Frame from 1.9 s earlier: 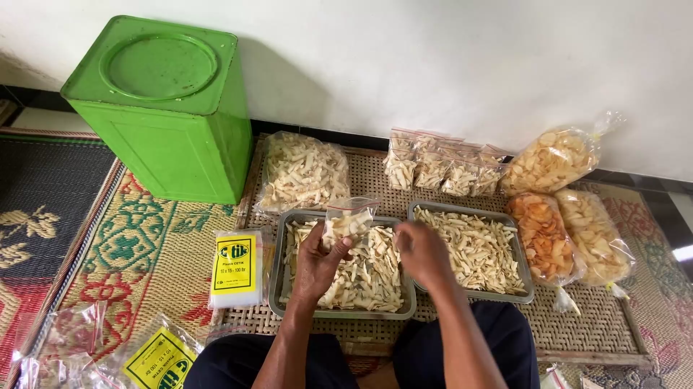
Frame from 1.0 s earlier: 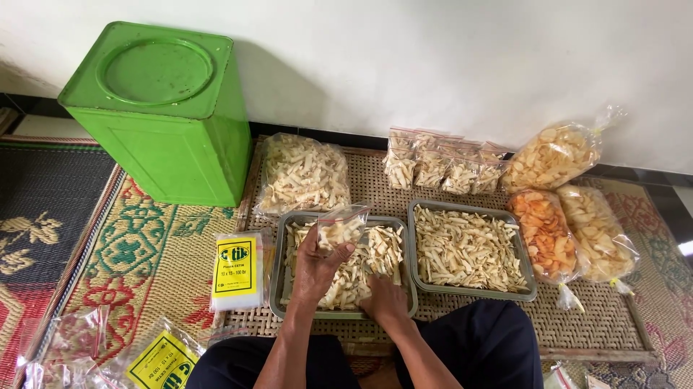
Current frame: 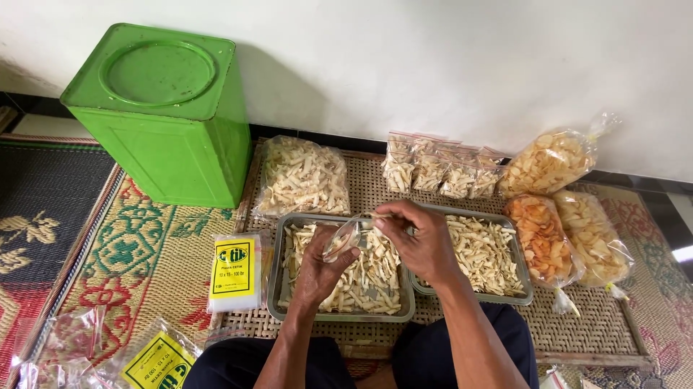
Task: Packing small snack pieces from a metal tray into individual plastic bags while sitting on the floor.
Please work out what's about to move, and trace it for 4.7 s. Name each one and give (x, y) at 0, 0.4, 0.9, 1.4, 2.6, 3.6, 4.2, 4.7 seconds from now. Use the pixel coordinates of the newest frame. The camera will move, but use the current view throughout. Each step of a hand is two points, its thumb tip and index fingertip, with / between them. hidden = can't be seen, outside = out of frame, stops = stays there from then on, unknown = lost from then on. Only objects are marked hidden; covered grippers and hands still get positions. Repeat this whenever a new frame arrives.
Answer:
small clear zip bag of snack sticks: (343, 240) (341, 243) (348, 251) (347, 257) (351, 255) (356, 240) (348, 237) (344, 241)
left hand: (361, 251)/(352, 237) (358, 247)/(349, 240) (361, 251)/(360, 250) (352, 258)/(351, 256) (360, 256)/(369, 245) (365, 261)/(360, 239) (373, 262)/(336, 222) (364, 257)/(328, 219)
right hand: (379, 221)/(375, 213) (361, 224)/(349, 222) (356, 231)/(348, 235) (353, 238)/(348, 238) (367, 255)/(358, 247) (370, 227)/(363, 226) (358, 232)/(359, 237) (379, 240)/(379, 233)

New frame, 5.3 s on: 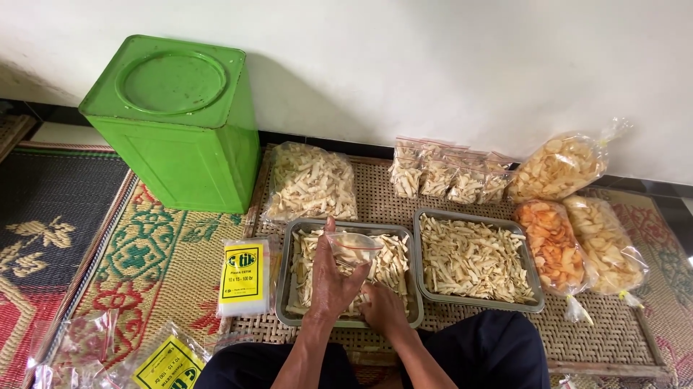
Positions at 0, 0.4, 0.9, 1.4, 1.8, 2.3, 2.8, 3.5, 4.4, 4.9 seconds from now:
small clear zip bag of snack sticks: (354, 250) (352, 249) (358, 249) (358, 248) (357, 249) (358, 251) (361, 247) (350, 231) (341, 233) (351, 237)
left hand: (368, 261)/(327, 221) (365, 257)/(326, 220) (367, 262)/(337, 216) (365, 266)/(341, 218) (362, 268)/(343, 218) (362, 269)/(342, 220) (364, 269)/(341, 218) (345, 251)/(331, 221) (349, 253)/(337, 230) (361, 254)/(338, 255)
right hand: (363, 303)/(364, 298) (384, 282)/(383, 276) (392, 229)/(383, 222) (376, 237)/(368, 234) (370, 240)/(362, 238) (369, 239)/(357, 238) (373, 246)/(361, 236) (366, 223)/(362, 229) (390, 205)/(385, 202) (373, 297)/(360, 277)

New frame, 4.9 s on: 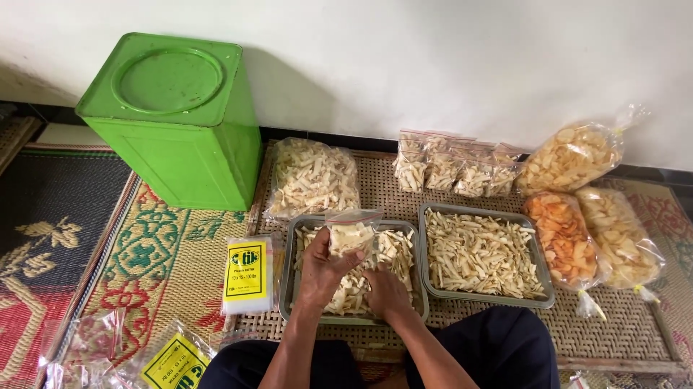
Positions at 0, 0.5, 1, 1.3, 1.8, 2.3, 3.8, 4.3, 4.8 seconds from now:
small clear zip bag of snack sticks: (352, 234) (347, 239) (361, 250) (359, 249) (368, 257) (393, 258) (422, 263) (393, 248) (365, 258)
left hand: (362, 252)/(339, 253) (358, 253)/(343, 233) (366, 268)/(361, 235) (364, 272)/(357, 241) (379, 276)/(373, 245) (401, 277)/(397, 247) (385, 225)/(395, 243) (436, 269)/(362, 212) (382, 270)/(350, 233)
right hand: (377, 294)/(364, 273) (394, 273)/(383, 263) (395, 239)/(381, 237) (396, 245)/(378, 245) (383, 245)/(366, 239) (408, 238)/(397, 234) (437, 229)/(433, 232) (411, 240)/(408, 239) (381, 256)/(372, 257)

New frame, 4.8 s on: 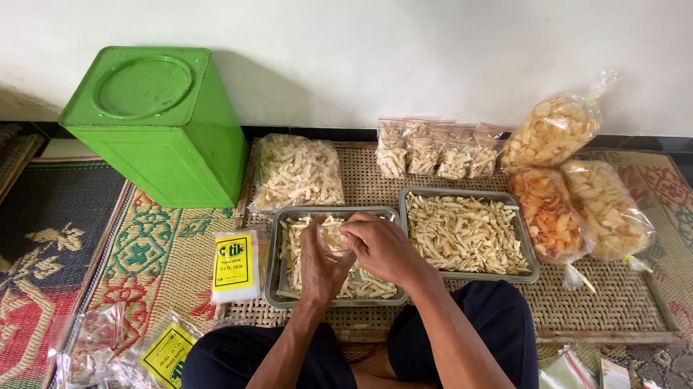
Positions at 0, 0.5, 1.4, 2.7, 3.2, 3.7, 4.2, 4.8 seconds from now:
small clear zip bag of snack sticks: (334, 239) (319, 248) (321, 248) (340, 231) (342, 231) (336, 227) (338, 221) (332, 219)
left hand: (355, 251)/(322, 217) (340, 252)/(308, 228) (341, 253)/(308, 230) (360, 244)/(331, 214) (362, 241)/(332, 212) (354, 239)/(326, 212) (359, 241)/(335, 211) (346, 248)/(346, 217)
right hand: (343, 235)/(337, 237) (329, 299)/(343, 262) (376, 260)/(379, 256) (343, 225)/(328, 206) (342, 226)/(337, 227) (342, 222)/(333, 219) (355, 220)/(350, 224) (364, 197)/(359, 189)

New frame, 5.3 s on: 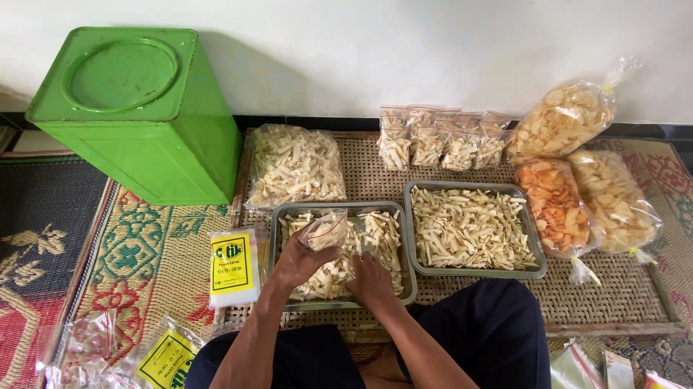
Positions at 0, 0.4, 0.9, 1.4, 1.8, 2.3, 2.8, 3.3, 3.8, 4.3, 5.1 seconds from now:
small clear zip bag of snack sticks: (325, 232) (328, 233) (331, 236) (339, 237) (340, 244) (341, 243) (342, 241) (342, 242) (339, 241) (348, 226) (382, 250)
left hand: (344, 253)/(340, 226) (338, 256)/(334, 234) (349, 258)/(343, 235) (350, 266)/(343, 244) (353, 263)/(348, 244) (351, 264)/(349, 248) (356, 264)/(354, 249) (352, 261)/(350, 246) (355, 252)/(351, 227) (337, 220)/(353, 202) (356, 225)/(371, 222)
right hand: (346, 286)/(354, 267) (360, 274)/(362, 276) (381, 250)/(381, 258) (372, 219)/(364, 219) (365, 232)/(355, 236) (351, 232)/(337, 231) (351, 224)/(335, 220) (349, 226)/(345, 233) (348, 228)/(348, 235) (358, 209)/(349, 207) (401, 231)/(392, 228)

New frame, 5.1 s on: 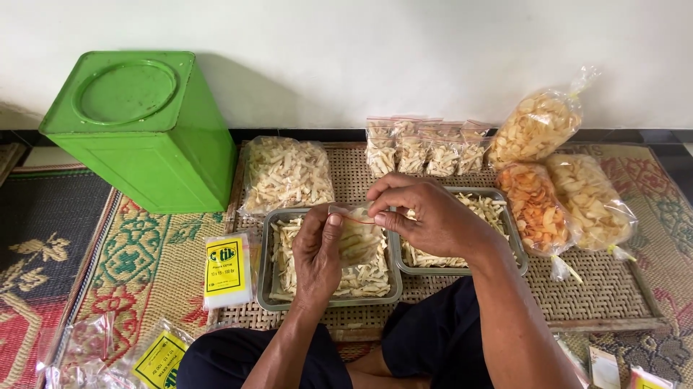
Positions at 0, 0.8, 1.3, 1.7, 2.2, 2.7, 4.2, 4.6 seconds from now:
small clear zip bag of snack sticks: (356, 237) (358, 236) (357, 237) (348, 235) (355, 242) (366, 260) (369, 256) (373, 253)
left hand: (333, 215)/(347, 213) (327, 222)/(343, 214) (327, 221)/(342, 211) (317, 218)/(331, 209) (318, 228)/(328, 226) (334, 251)/(331, 247) (361, 243)/(357, 250) (364, 240)/(362, 247)
right hand: (372, 219)/(364, 217) (380, 219)/(369, 204) (381, 197)/(379, 193) (366, 205)/(360, 206) (382, 224)/(376, 215) (378, 239)/(381, 240) (367, 248)/(368, 242) (379, 240)/(375, 238)

